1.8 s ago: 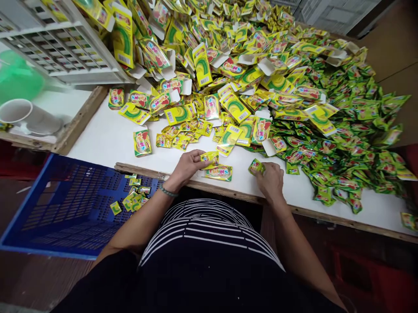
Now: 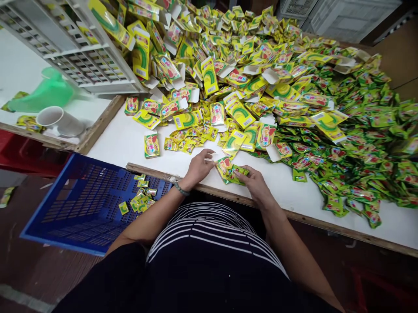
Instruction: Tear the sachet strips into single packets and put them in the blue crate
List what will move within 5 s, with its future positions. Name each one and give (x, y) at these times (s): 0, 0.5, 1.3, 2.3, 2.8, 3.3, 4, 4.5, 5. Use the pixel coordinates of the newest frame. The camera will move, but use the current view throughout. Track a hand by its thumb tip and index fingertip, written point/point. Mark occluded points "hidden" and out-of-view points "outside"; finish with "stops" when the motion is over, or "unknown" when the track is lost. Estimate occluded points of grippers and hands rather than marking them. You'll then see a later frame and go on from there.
yellow printed carton: (225, 170) (213, 174) (211, 176) (214, 177) (213, 174) (215, 176) stops
green sachet: (240, 173) (227, 175) (217, 159) hidden hidden hidden hidden hidden hidden
left hand: (217, 164)/(215, 156) (224, 164)/(214, 163) (222, 174)/(217, 166) (225, 170)/(212, 168) (217, 171)/(207, 159) (220, 173)/(215, 164) (221, 173)/(211, 162) (220, 171)/(216, 160) (220, 171)/(220, 165)
right hand: (233, 172)/(233, 170) (224, 173)/(224, 172) (219, 159)/(213, 153) (224, 162)/(207, 145) (225, 158)/(224, 155) (220, 168)/(220, 170) (221, 166)/(219, 165) (222, 166)/(219, 167) (223, 170)/(220, 166)

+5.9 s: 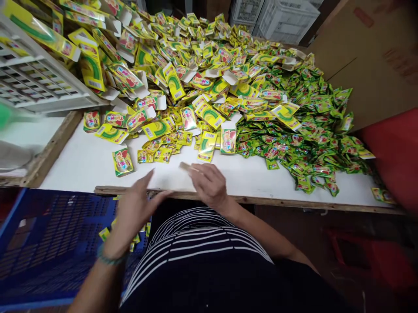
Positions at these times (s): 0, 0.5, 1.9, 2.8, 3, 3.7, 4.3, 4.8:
yellow printed carton: (193, 170) (186, 177) (156, 198) (152, 202) (141, 201) (165, 197) (174, 192) (178, 198)
green sachet: hidden hidden (170, 171) (163, 179) (149, 177) (176, 176) hidden hidden
small yellow sachet: hidden hidden hidden hidden (160, 157) (184, 176) (185, 172) hidden
left hand: (162, 190)/(150, 174) (182, 171)/(190, 166) (169, 186)/(172, 180) (162, 187)/(164, 183) (150, 185)/(152, 181) (176, 185)/(178, 179) (185, 184)/(184, 176) (191, 192)/(191, 182)

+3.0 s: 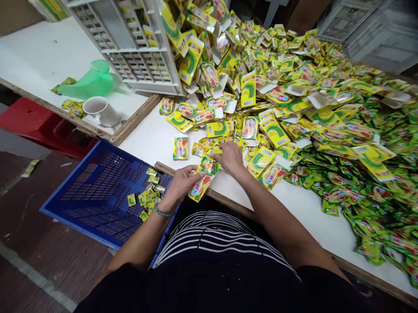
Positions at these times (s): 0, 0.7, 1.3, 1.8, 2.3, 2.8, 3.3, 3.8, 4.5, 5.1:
yellow printed carton: (201, 185) (223, 191) (233, 190) (238, 199) (243, 184) (240, 191) (244, 194) (242, 195) hidden hidden
yellow printed carton: (273, 175) (273, 175) (273, 175) (273, 175) (273, 175) (273, 175) (273, 175) (273, 175) (259, 177) (244, 181)
green sachet: (208, 166) (233, 175) hidden hidden hidden hidden hidden hidden hidden hidden
small yellow sachet: (216, 150) (241, 178) (243, 174) hidden hidden hidden hidden hidden hidden hidden
left hand: (211, 174)/(207, 170) (233, 184)/(232, 179) (243, 186)/(238, 178) (248, 196)/(246, 187) (252, 180)/(237, 161) (247, 180)/(235, 170) (249, 184)/(241, 173) (247, 179)/(239, 170) stops
right hand: (214, 151)/(220, 154) (242, 170)/(239, 173) (246, 175)/(246, 163) (247, 186)/(247, 168) (261, 172)/(261, 167) (248, 181)/(244, 173) (250, 182)/(248, 180) (243, 189)/(240, 177) (260, 176)/(268, 169) (296, 174)/(294, 172)

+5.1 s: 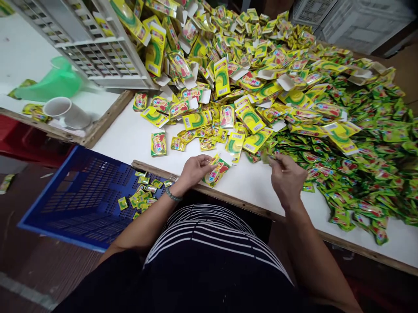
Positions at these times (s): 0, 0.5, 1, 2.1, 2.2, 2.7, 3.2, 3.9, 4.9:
yellow printed carton: (217, 171) (183, 171) (157, 171) (177, 182) (176, 181) (180, 178) (183, 176) (184, 178) (175, 187)
green sachet: (267, 157) (208, 160) (185, 159) (202, 171) hidden hidden hidden hidden hidden
small yellow sachet: hidden hidden (202, 145) (211, 172) (208, 170) (204, 162) hidden hidden hidden
left hand: (220, 168)/(213, 163) (200, 163)/(199, 162) (183, 164)/(178, 161) (199, 174)/(196, 168) (200, 173)/(196, 167) (199, 173)/(197, 163) (203, 166)/(198, 156) (202, 168)/(193, 159) (195, 171)/(189, 165)
right hand: (266, 158)/(265, 157) (212, 163)/(220, 168) (208, 149)/(202, 146) (210, 164)/(206, 170) (204, 162)/(203, 167) (205, 166)/(207, 154) (213, 160)/(214, 149) (204, 167)/(197, 163) (200, 178)/(194, 171)

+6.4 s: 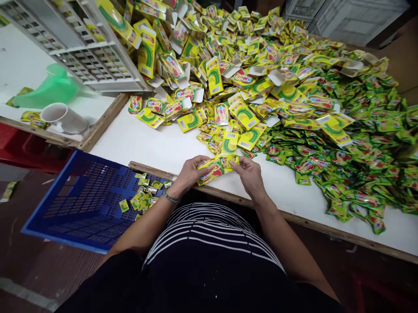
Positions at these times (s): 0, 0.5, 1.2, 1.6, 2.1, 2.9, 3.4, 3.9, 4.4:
yellow printed carton: (210, 172) (221, 174) (220, 171) (217, 175) (218, 174) (220, 177) (219, 174) (215, 167) (218, 175)
green sachet: hidden hidden (252, 157) (233, 164) (235, 164) (234, 170) hidden hidden hidden
left hand: (216, 167)/(212, 162) (229, 169)/(223, 164) (228, 167)/(221, 163) (225, 168)/(220, 163) (222, 169)/(219, 162) (223, 170)/(221, 164) (224, 169)/(221, 163) (215, 161)/(211, 150) (224, 174)/(218, 160)

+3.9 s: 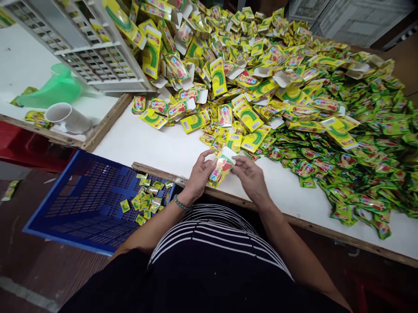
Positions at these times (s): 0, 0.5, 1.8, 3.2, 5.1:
yellow printed carton: (221, 170) (224, 177) (221, 179) hidden hidden
yellow printed carton: (234, 143) (234, 143) (234, 143) hidden (224, 170)
left hand: (221, 163)/(216, 151) (229, 176)/(223, 162) (226, 172)/(224, 162) (199, 165)/(202, 147) (234, 163)/(229, 158)
right hand: (235, 164)/(235, 157) (230, 168)/(230, 160) (232, 173)/(231, 170) unknown

